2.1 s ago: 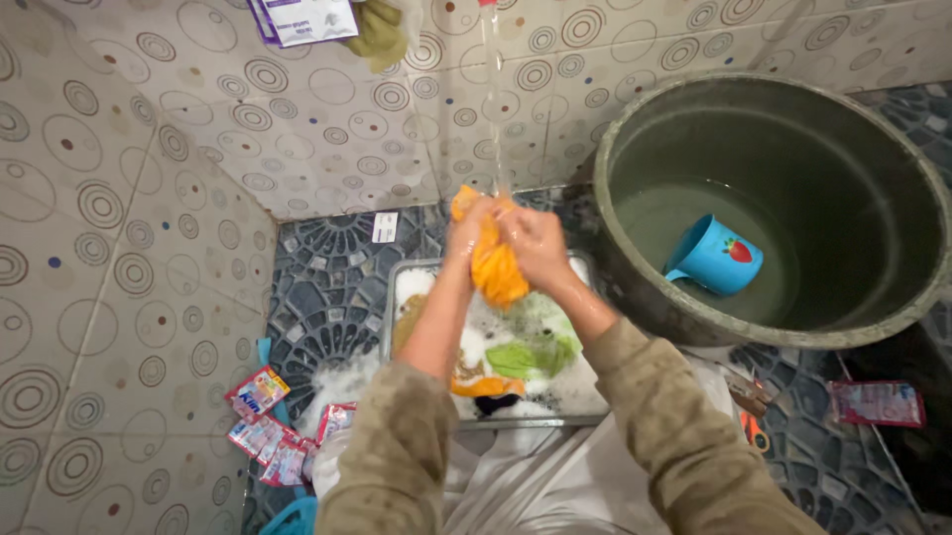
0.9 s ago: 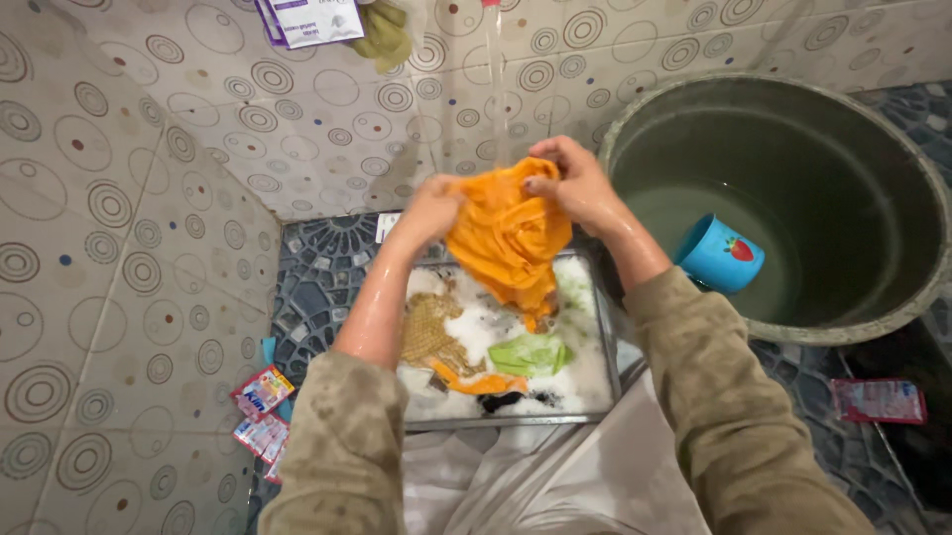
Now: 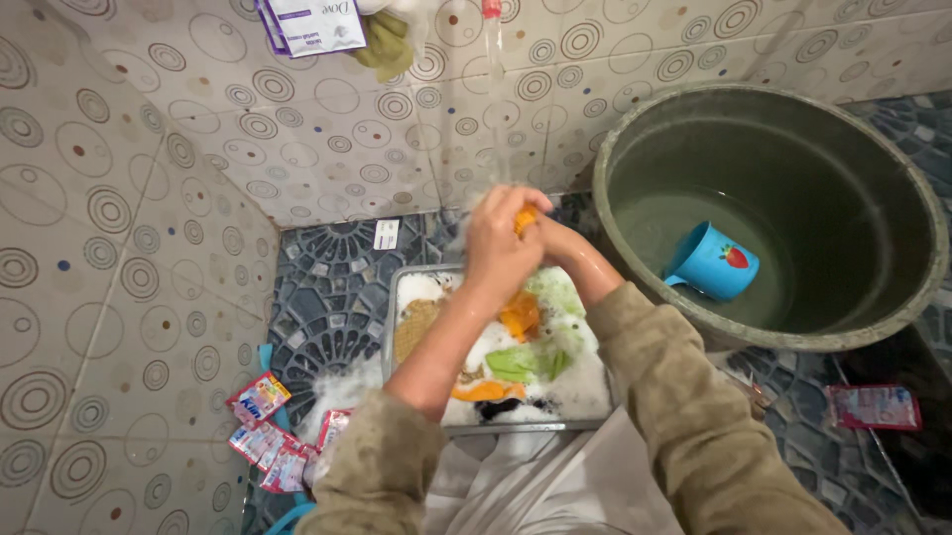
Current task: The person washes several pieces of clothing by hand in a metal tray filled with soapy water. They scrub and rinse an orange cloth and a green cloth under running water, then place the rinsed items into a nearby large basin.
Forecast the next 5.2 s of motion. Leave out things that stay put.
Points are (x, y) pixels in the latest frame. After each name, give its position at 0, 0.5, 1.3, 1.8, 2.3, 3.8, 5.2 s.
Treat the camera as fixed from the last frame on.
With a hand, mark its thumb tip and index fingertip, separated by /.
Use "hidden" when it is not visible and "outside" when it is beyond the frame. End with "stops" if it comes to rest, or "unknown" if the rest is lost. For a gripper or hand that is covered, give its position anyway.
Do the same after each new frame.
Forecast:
small orange trousers: (521, 282) (520, 210) (544, 250) (533, 224) (533, 245) (510, 240) (537, 231)
left hand: (526, 225)/(540, 203) (600, 271)/(615, 261) (536, 219)/(527, 227) (582, 243)/(563, 241) (537, 239)/(525, 250) (452, 210)/(471, 218) (515, 211)/(518, 218)
right hand: (498, 246)/(483, 228) (513, 240)/(498, 224) (519, 226)/(506, 204) (542, 216)/(507, 183) (528, 232)/(510, 215) (535, 179)/(524, 183) (557, 116)/(569, 109)

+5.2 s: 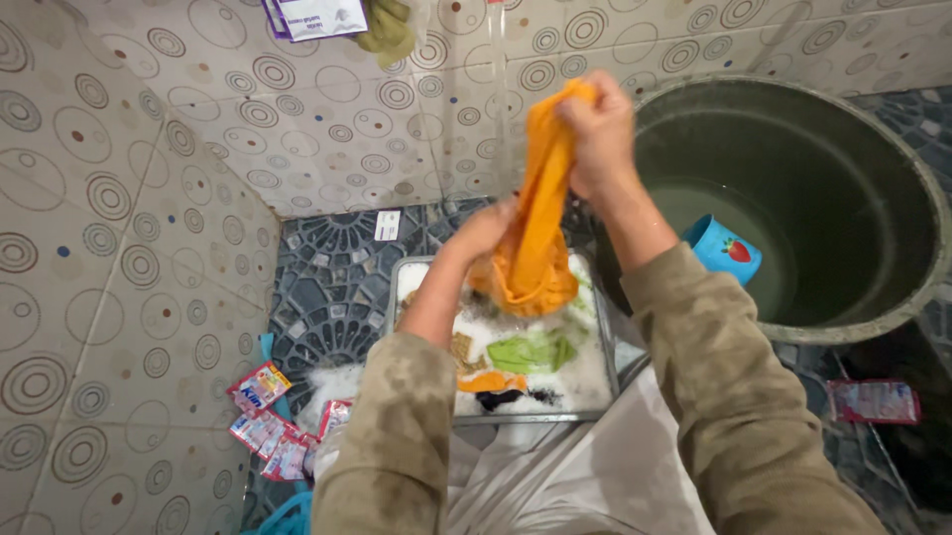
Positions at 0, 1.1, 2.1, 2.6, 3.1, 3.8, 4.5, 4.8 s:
small orange trousers: (537, 223) (530, 278) (521, 204) (518, 226) (543, 241) (524, 241) (537, 266) (549, 263)
left hand: (515, 203)/(518, 210) (534, 217)/(532, 195) (568, 257)/(564, 228) (567, 255)/(564, 240) (521, 234)/(518, 212) (540, 266)/(535, 239) (480, 184)/(482, 199) (492, 165)/(488, 173)
right hand: (559, 105)/(571, 98) (506, 241)/(486, 227) (506, 205)/(490, 186) (497, 220)/(481, 202) (492, 190)/(480, 168) (514, 249)/(499, 228) (513, 263)/(497, 234) (527, 254)/(512, 218)

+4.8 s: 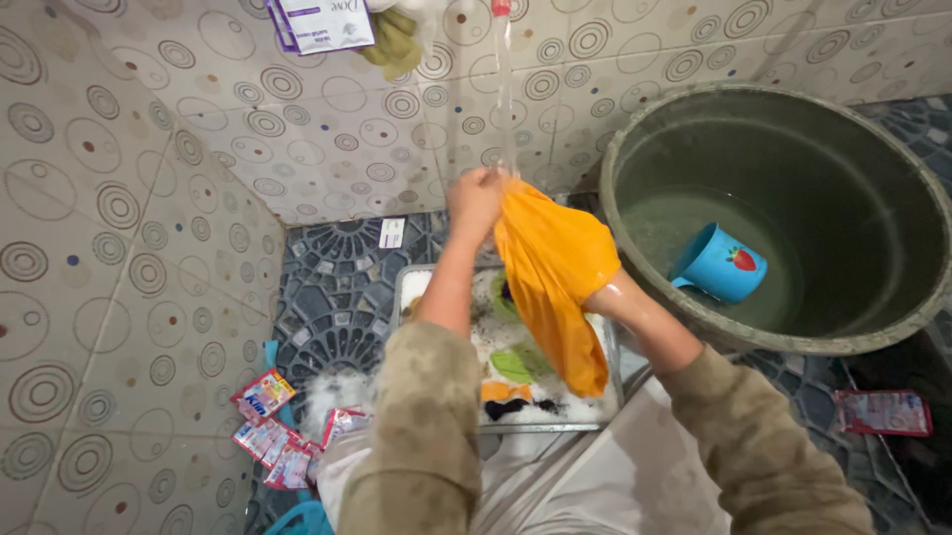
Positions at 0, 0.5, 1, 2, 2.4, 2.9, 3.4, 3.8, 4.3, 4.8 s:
small orange trousers: (553, 270) (535, 250) (505, 274) (538, 258) (535, 236) (512, 238) (524, 252) (522, 246) (517, 236) (511, 241)
left hand: (497, 172)/(493, 180) (439, 173)/(429, 187) (496, 169)/(506, 182) (513, 275)/(491, 255) (468, 221)/(455, 201) (450, 188)/(442, 166) (490, 194)/(504, 199) (485, 185)/(502, 179) (459, 180)/(498, 187) (531, 234)/(511, 208)
right hand: (532, 262)/(517, 225) (731, 238)/(731, 227) (565, 228)/(558, 209) (534, 221)/(539, 220) (588, 187)/(595, 174) (512, 185)/(513, 151) (515, 172)/(533, 167) (505, 201)/(502, 169) (464, 239)/(476, 228) (538, 195)/(506, 212)

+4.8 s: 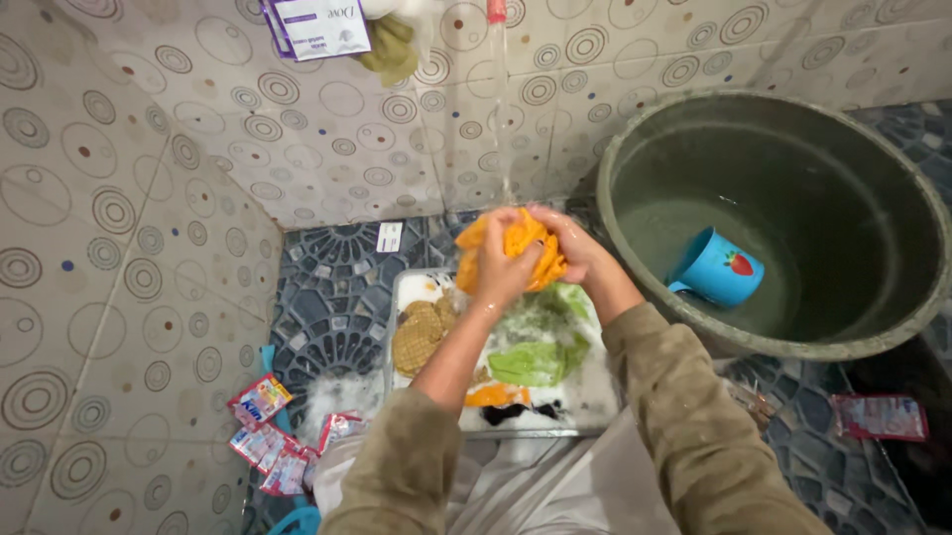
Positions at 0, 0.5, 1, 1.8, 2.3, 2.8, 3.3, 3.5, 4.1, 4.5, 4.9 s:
small orange trousers: (513, 250) (499, 253) (498, 246) (509, 266) (505, 260) (507, 266) (499, 271) (502, 269) (497, 275) (498, 256) (507, 247)
left hand: (534, 244)/(513, 218) (483, 193)/(504, 204) (487, 218)/(486, 205) (502, 228)/(497, 218) (477, 210)/(474, 211) (511, 220)/(504, 227) (489, 211)/(493, 218) (500, 219)/(500, 214) (499, 244)/(491, 250) (494, 219)/(499, 213) (502, 214)/(496, 207)
right hand: (540, 205)/(509, 221) (481, 262)/(488, 256) (525, 216)/(528, 215) (521, 193)/(529, 188) (543, 203)/(544, 188) (533, 209)/(531, 200) (508, 238)/(514, 218) (516, 204)/(516, 202) (510, 201)/(511, 189) (512, 196)/(505, 191) (545, 171)/(545, 168)

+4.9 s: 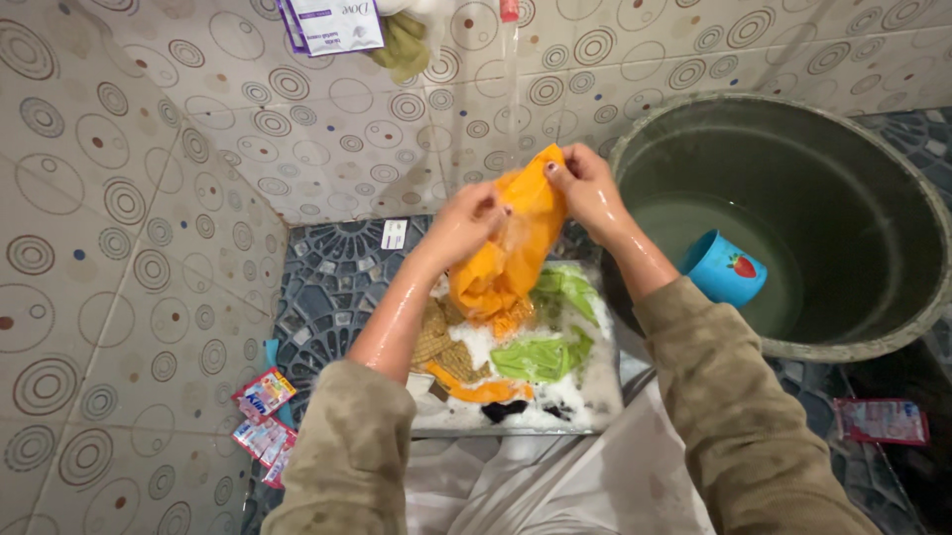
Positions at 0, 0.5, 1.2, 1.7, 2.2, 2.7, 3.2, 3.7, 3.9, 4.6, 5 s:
small orange trousers: (509, 244) (509, 248) (504, 261) (509, 280) (495, 269) (502, 262) (493, 256) (513, 247) (522, 260) (524, 245) (497, 243)
left hand: (504, 210)/(498, 204) (508, 219)/(498, 192) (485, 173)/(474, 176) (470, 192)/(491, 201) (454, 207)/(497, 212) (527, 249)/(510, 250) (465, 200)/(508, 212) (493, 219)/(496, 211) (485, 212)/(483, 202) (477, 213)/(486, 220) (485, 226)/(495, 223)
right hand: (547, 168)/(547, 165) (521, 181)/(524, 179) (507, 216)/(507, 188) (511, 224)/(514, 202) (473, 252)/(480, 233) (526, 237)/(515, 234) (490, 274)/(485, 245) (508, 247)/(535, 214) (502, 231)/(515, 185) (524, 170)/(541, 171) (509, 230)/(514, 226)

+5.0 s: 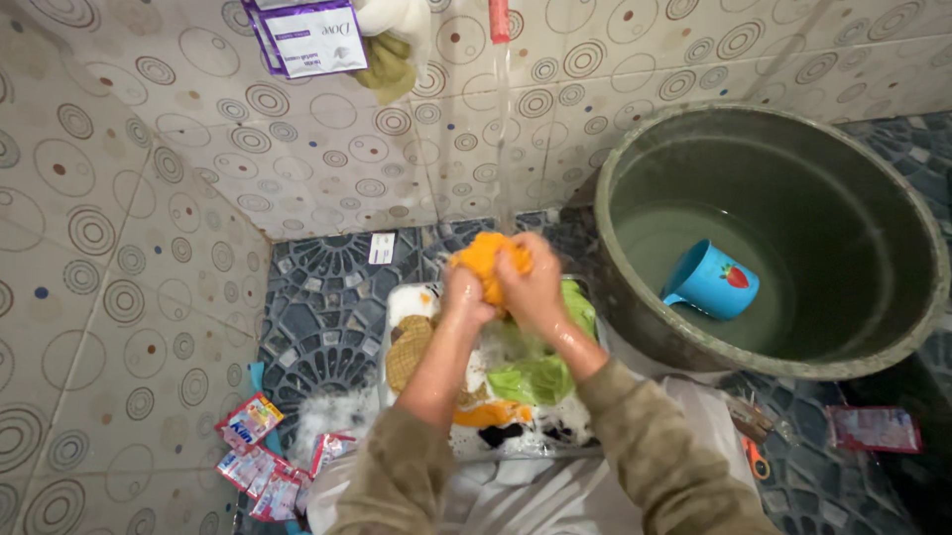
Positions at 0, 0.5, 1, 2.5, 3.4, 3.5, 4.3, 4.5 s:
small orange trousers: (491, 267) (521, 289) (526, 291) (516, 272) (500, 266) (501, 260) (504, 288) (506, 266)
rectangular metal tray: (495, 369) (495, 365) (501, 351) (503, 336) (497, 344) stops
left hand: (478, 249)/(488, 246) (507, 242)/(492, 246) (516, 246)/(498, 245) (513, 245)/(499, 226) (481, 223)/(482, 213) (482, 227)/(478, 217) (481, 231)/(490, 228) (469, 224)/(466, 212)
right hand: (503, 256)/(508, 251) (495, 471)/(490, 420) (514, 429)/(496, 403) (516, 367)/(517, 370) (505, 232)/(501, 219) (511, 254)/(507, 214) (490, 266)/(493, 217) (505, 223)/(512, 198)

